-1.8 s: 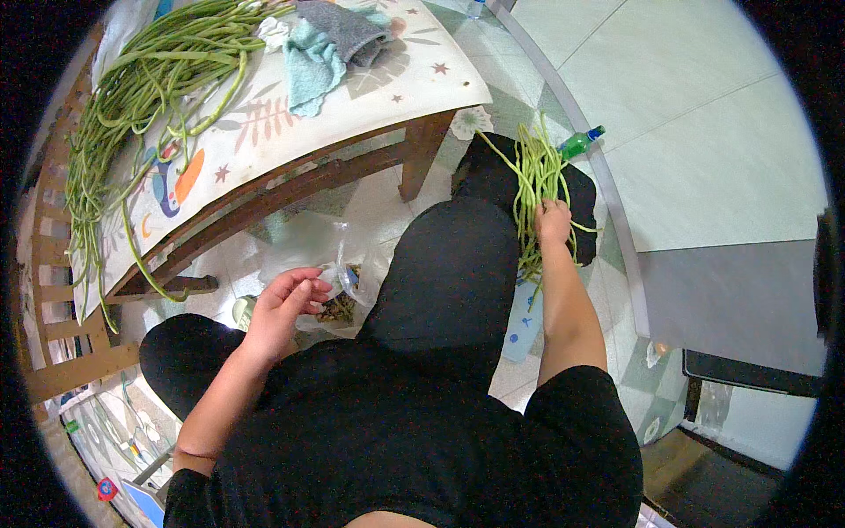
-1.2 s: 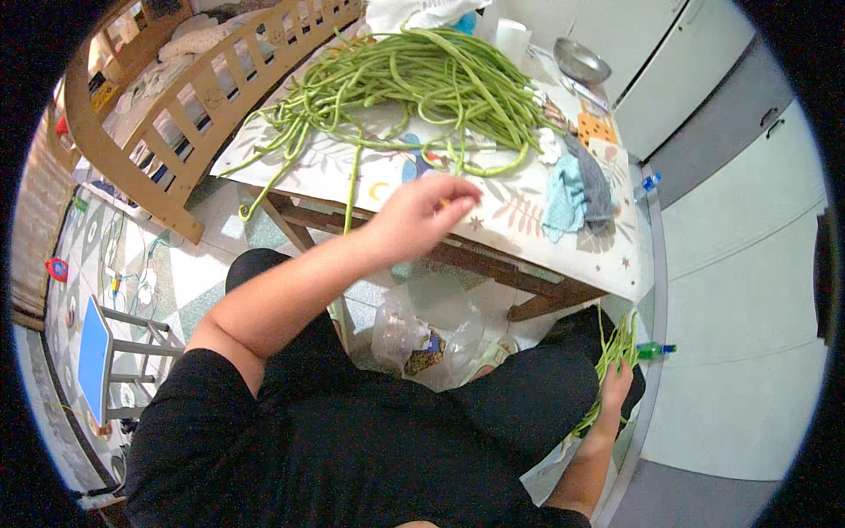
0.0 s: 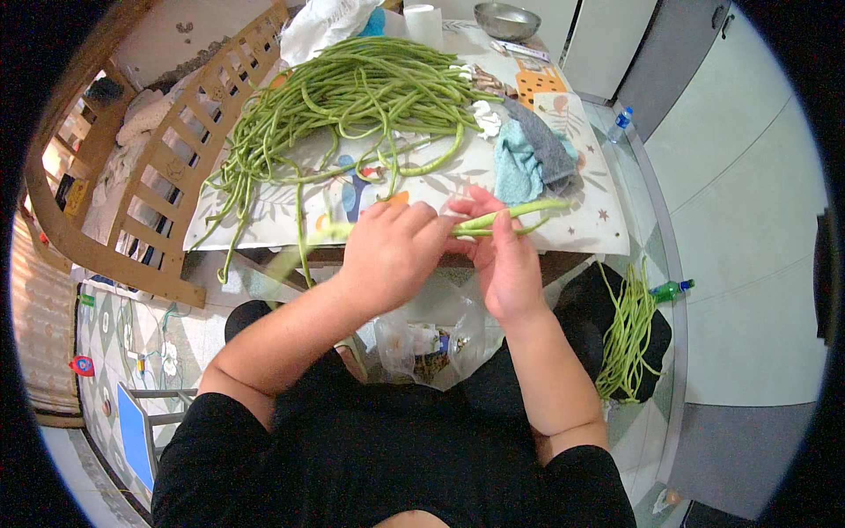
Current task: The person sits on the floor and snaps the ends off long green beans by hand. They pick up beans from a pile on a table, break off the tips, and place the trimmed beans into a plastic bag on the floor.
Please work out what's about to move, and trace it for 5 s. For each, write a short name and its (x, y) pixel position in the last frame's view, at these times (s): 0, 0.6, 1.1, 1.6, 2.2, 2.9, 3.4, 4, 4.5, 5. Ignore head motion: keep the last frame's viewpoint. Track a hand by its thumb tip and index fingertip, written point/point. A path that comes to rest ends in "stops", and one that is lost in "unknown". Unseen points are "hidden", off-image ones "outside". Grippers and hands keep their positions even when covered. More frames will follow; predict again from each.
pair of thick long green beans: (465, 228) (475, 297) (486, 319) (469, 318) (459, 325) (543, 281) (529, 294) (530, 311) (514, 333) (527, 301)
left hand: (442, 243)/(442, 226) (419, 277)/(414, 223) (413, 279)/(418, 269) (420, 276)/(422, 266) (416, 294)/(417, 291) (425, 333)/(427, 306) (443, 311)/(456, 306) (439, 307)/(436, 315) (410, 292)/(410, 306) (449, 335)/(450, 320)
right hand: (506, 209)/(466, 204) (457, 293)/(453, 310) (460, 306)/(458, 329) (458, 288)/(440, 310) (439, 300)/(434, 326) (630, 232)/(602, 237) (617, 226)/(607, 239) (621, 239)/(603, 262) (629, 255)/(602, 284) (630, 237)/(612, 255)

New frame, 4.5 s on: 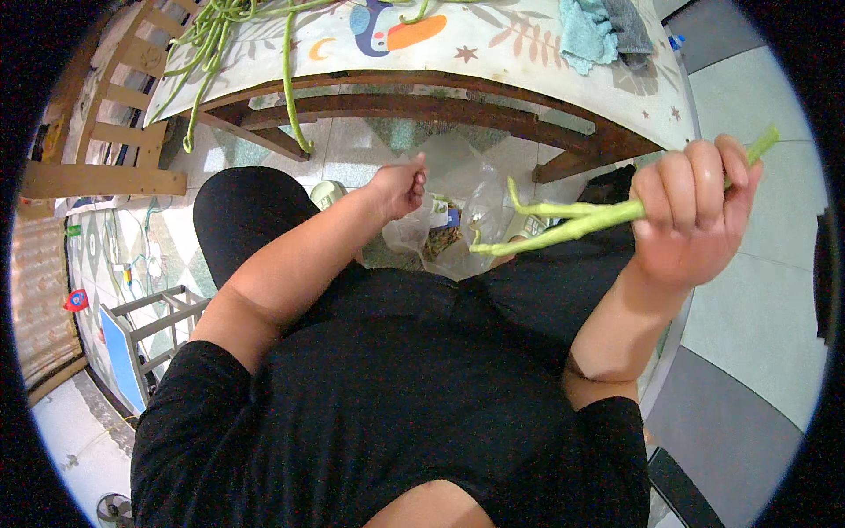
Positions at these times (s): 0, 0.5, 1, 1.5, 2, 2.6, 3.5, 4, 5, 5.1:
pair of thick long green beans: (601, 215) (610, 177) (611, 153) (609, 157) (610, 168) (523, 172) (485, 162) (497, 212) (578, 185) (575, 185)
left hand: (421, 153)/(421, 170) (467, 208)/(469, 191) (457, 219)/(469, 222) (441, 199)/(448, 197) (438, 190)/(439, 193) (514, 164)/(536, 125) (453, 111)/(454, 130) (481, 184)/(461, 179) (447, 191)/(441, 189) (450, 191)/(444, 192)
right hand: (759, 166)/(745, 187) (747, 147)/(736, 157) (751, 163)/(740, 156) (738, 140)/(726, 138) (693, 109)/(661, 102) (489, 174)/(485, 160) (479, 160)/(475, 176) (492, 195)/(505, 226) (659, 113)/(618, 99) (656, 112)/(619, 99)

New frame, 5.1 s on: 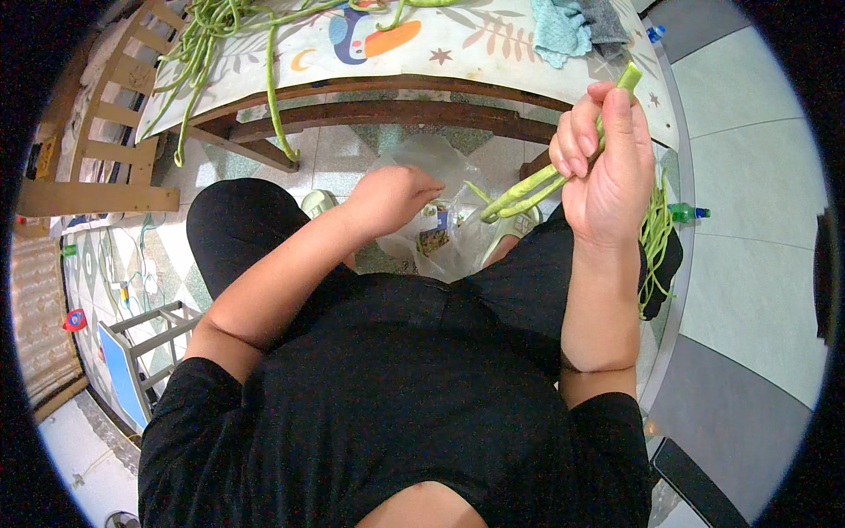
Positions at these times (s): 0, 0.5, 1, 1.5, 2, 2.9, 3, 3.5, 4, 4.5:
pair of thick long green beans: (552, 174) (527, 189) (428, 88) (724, 268) (644, 241) hidden hidden hidden hidden hidden
pair of thin long green beans: hidden hidden hidden hidden hidden hidden outside (505, 52) (517, 79) (500, 100)
left hand: (435, 192)/(430, 193) (501, 199)/(509, 183) (408, 58)/(446, 50) (498, 188)/(512, 190) (515, 231)/(522, 226) outside outside (463, 58)/(491, 23) (476, 95)/(484, 70) (496, 83)/(490, 73)
right hand: (627, 96)/(589, 87) (600, 99)/(559, 92) (478, 160)/(459, 153) (732, 248)/(726, 239) (641, 253)/(648, 254) (462, 108)/(438, 105) (440, 117)/(418, 116) (537, 46)/(494, 28) (505, 66)/(475, 65) (481, 90)/(446, 79)

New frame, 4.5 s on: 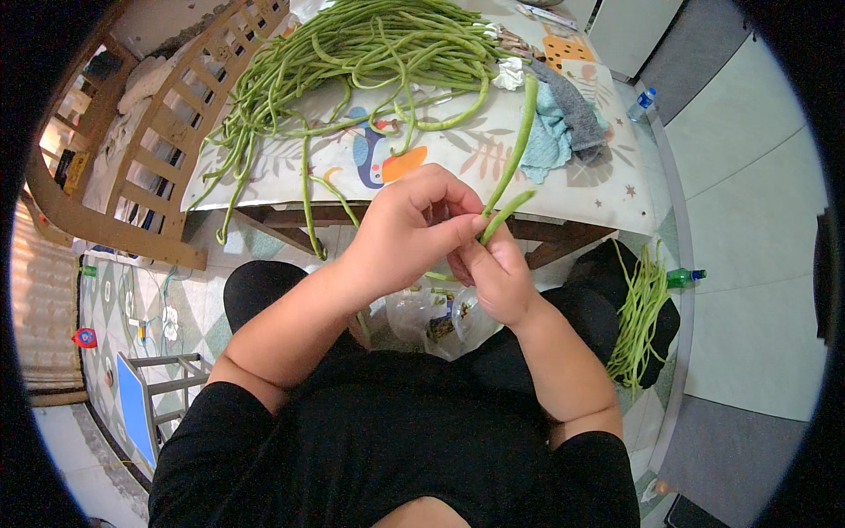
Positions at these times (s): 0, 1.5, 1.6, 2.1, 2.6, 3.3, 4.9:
pair of thin long green beans: (481, 232) (481, 255) (480, 255) (491, 271) (490, 273) (487, 259) (482, 277)
left hand: (476, 221)/(472, 212) (459, 215)/(460, 218) (455, 214)/(457, 217) (447, 220)/(440, 232) (413, 202)/(451, 179) (418, 194)/(416, 184) (430, 233)/(438, 224)
right hand: (466, 225)/(441, 213) (475, 241)/(452, 244) (474, 241)/(451, 245) (487, 244)/(459, 255) (477, 260)/(457, 271) (476, 242)/(457, 261) (470, 266)/(460, 288)

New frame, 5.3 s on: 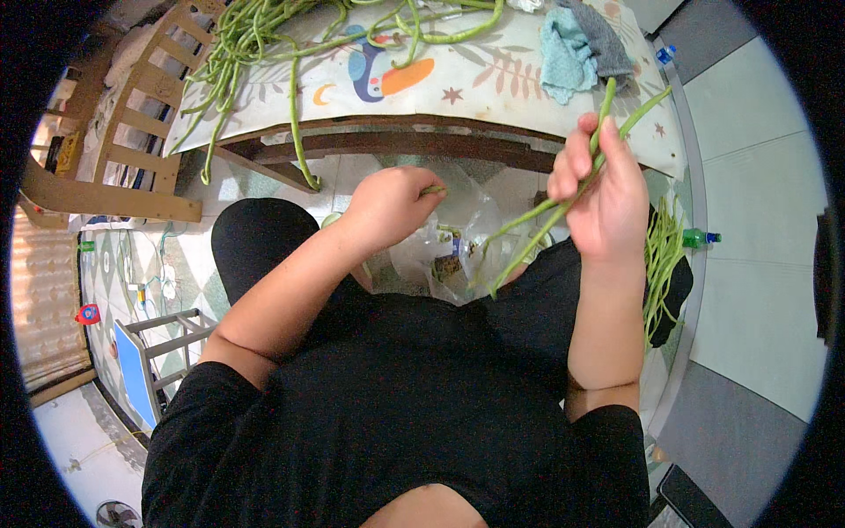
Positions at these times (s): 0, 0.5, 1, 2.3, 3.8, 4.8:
pair of thin long green beans: (561, 205) (574, 184) (585, 178) (567, 181) (479, 180) (731, 310)
left hand: (443, 196)/(436, 191) (452, 216)/(454, 212) (461, 221)/(465, 220) (446, 210)/(458, 219) (412, 140)/(409, 131) (428, 226)/(434, 233)
right hand: (618, 122)/(583, 123) (639, 116)/(627, 113) (661, 123)/(656, 119) (634, 111)/(623, 111) (473, 192)/(478, 185) (765, 263)/(757, 245)

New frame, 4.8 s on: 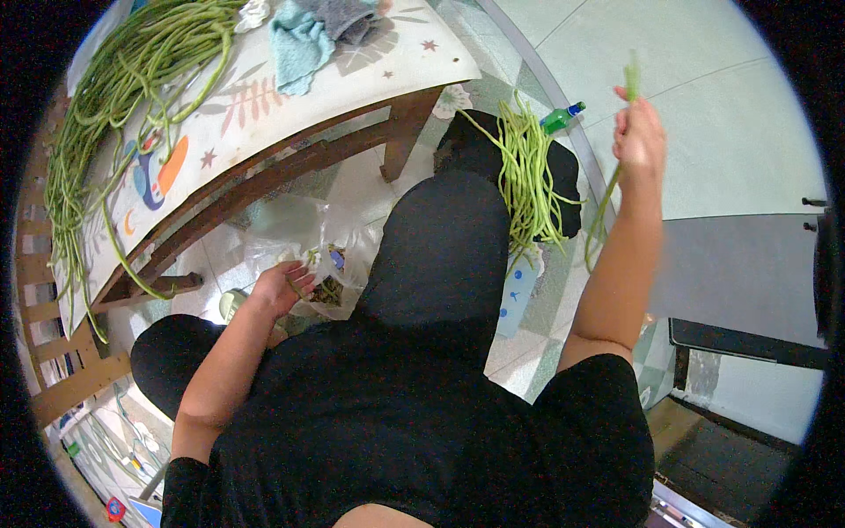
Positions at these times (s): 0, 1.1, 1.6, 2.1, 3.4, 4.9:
curly long green bean: hidden (149, 102) (160, 90) (153, 75) (213, 151) (551, 187)
left hand: (293, 261)/(304, 263) (249, 210)/(254, 194) (171, 125)/(168, 120) (161, 84)/(167, 97) (180, 194)/(187, 170) (283, 274)/(281, 274)
right hand: (633, 103)/(615, 92) (522, 107)/(515, 95) (214, 163)/(198, 172) (246, 157)/(234, 166) (257, 173)/(247, 178) (549, 187)/(551, 186)

